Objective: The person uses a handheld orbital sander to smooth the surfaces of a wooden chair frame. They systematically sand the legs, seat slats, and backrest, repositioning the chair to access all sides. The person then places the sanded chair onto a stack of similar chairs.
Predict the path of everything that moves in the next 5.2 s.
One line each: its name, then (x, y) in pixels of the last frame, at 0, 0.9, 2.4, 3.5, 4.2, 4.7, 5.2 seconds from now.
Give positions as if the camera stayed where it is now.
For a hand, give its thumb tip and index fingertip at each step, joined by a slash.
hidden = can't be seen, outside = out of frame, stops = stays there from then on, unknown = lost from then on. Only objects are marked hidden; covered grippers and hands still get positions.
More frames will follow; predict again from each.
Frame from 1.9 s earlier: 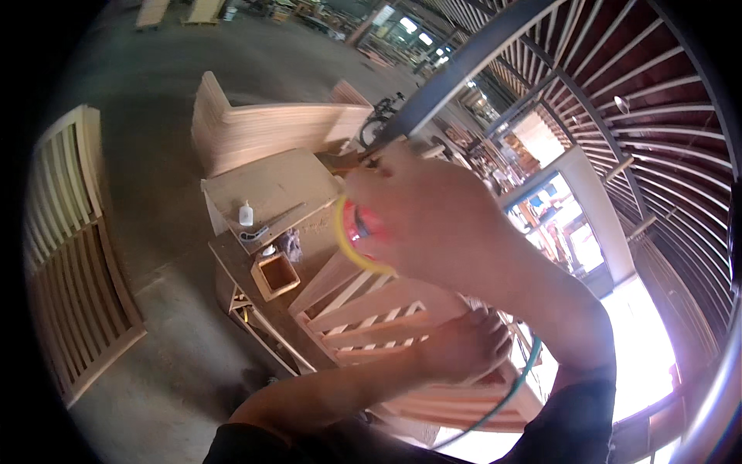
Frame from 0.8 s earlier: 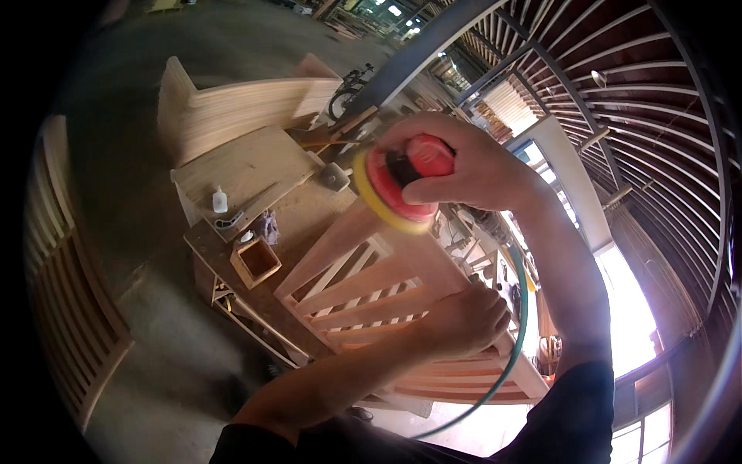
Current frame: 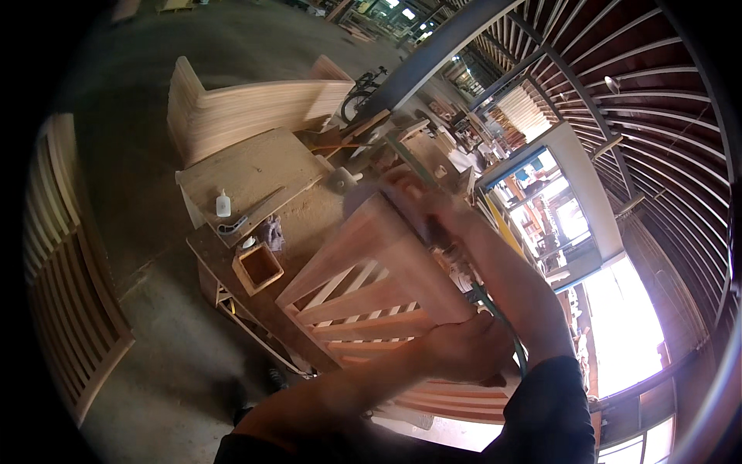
red and yellow orbital sander: (408, 206) (405, 290) (457, 177) outside (485, 412) (447, 397) (442, 400)
slatted wooden chair frame: (377, 296) (399, 385) (384, 308) (512, 390) (521, 403) (477, 399) (406, 387)
left hand: (506, 373)/(501, 344) (501, 358)/(490, 340) (507, 371)/(492, 343) (493, 371)/(494, 345) (529, 398)/(513, 398) outside outside
right hand: (404, 206)/(381, 187) (346, 298)/(328, 274) (411, 203)/(403, 167) (433, 399)/(498, 338) (462, 406)/(471, 396) (425, 388)/(433, 380) (436, 344)/(428, 343)

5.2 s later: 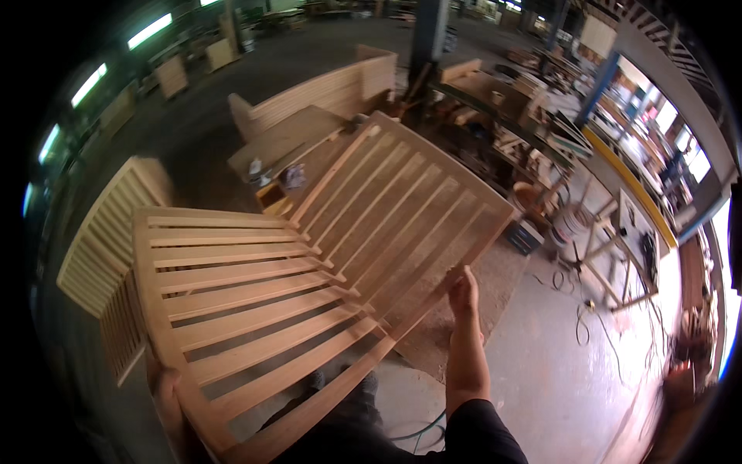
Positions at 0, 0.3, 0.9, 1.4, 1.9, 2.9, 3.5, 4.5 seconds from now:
slatted wooden chair frame: (336, 278) (317, 277) (363, 127) (362, 45) (395, 58) (414, 231) (406, 247) (357, 277)
left hand: (166, 366)/(160, 330) (185, 375)/(189, 374) (302, 295)/(318, 293) (388, 254)/(407, 260) (121, 134)/(142, 117) unknown
right hand: (465, 266)/(456, 265) (467, 240)/(462, 245) unknown

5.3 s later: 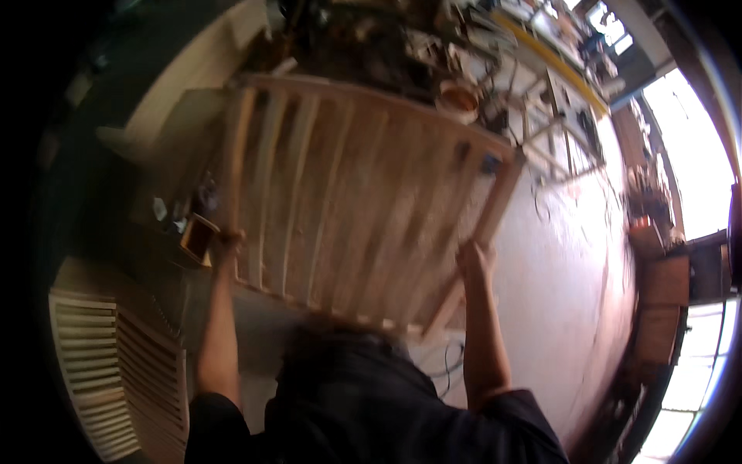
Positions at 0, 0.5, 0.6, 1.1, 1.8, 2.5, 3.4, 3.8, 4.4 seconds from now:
slatted wooden chair frame: (354, 197) (360, 212) (360, 212) (351, 205) (339, 198) (321, 197) (347, 171) stops
left hand: (243, 231)/(233, 234) (243, 233)/(237, 236) (243, 233)/(238, 236) (244, 245)/(241, 239) (236, 278)/(233, 269) (243, 231)/(238, 232) (241, 227)/(233, 221) (246, 225)/(231, 212) (241, 231)/(233, 220)
right hand: (466, 243)/(468, 247) (453, 239)/(456, 241) (451, 239)/(454, 244) (445, 263)/(447, 265) (422, 297)/(428, 300) (447, 253)/(452, 257) (418, 267)/(421, 272) (416, 265)/(421, 271) (447, 178)/(451, 180)

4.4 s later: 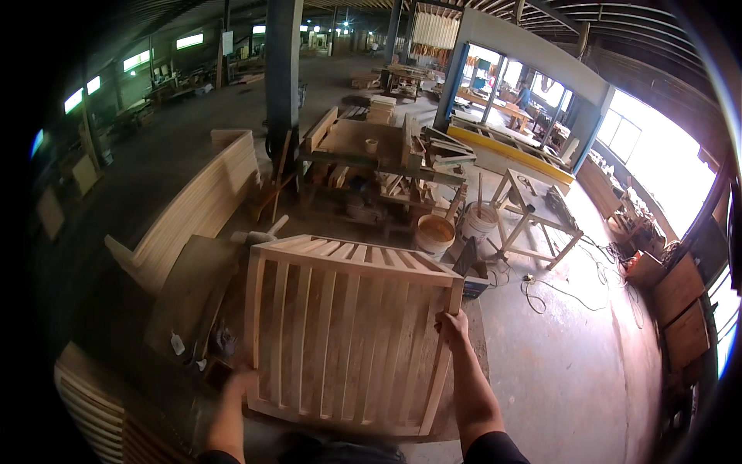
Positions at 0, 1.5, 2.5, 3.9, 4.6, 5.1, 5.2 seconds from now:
slatted wooden chair frame: (350, 319) (341, 346) (333, 346) (320, 364) stops
small square wooden box: (218, 375) (218, 375) (199, 400) outside outside outside outside
left hand: (262, 371)/(253, 360) (248, 333)/(245, 323) (187, 405)/(182, 405) outside/(271, 462) outside outside/(287, 455) outside/(285, 451)
right hand: (438, 314)/(441, 315) (476, 364)/(476, 367) (414, 435)/(415, 438) outside outside outside outside

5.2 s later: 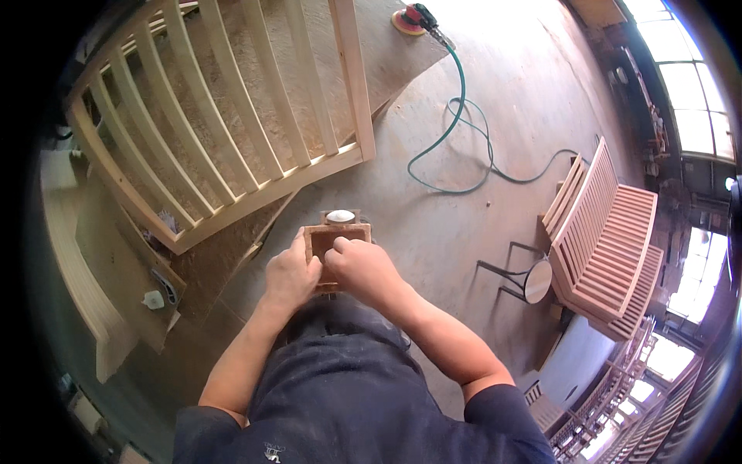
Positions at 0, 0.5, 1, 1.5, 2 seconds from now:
small square wooden box: (336, 246) (295, 244) (307, 248) (312, 244) (317, 240)
left hand: (313, 257)/(301, 227) (269, 260)/(266, 243) (280, 272)/(277, 253) (283, 272)/(280, 252) (285, 267)/(282, 247)
right hand: (338, 266)/(337, 265) (365, 172)/(368, 172) (357, 166)/(367, 163) (356, 166)/(362, 147) (357, 159)/(364, 146)

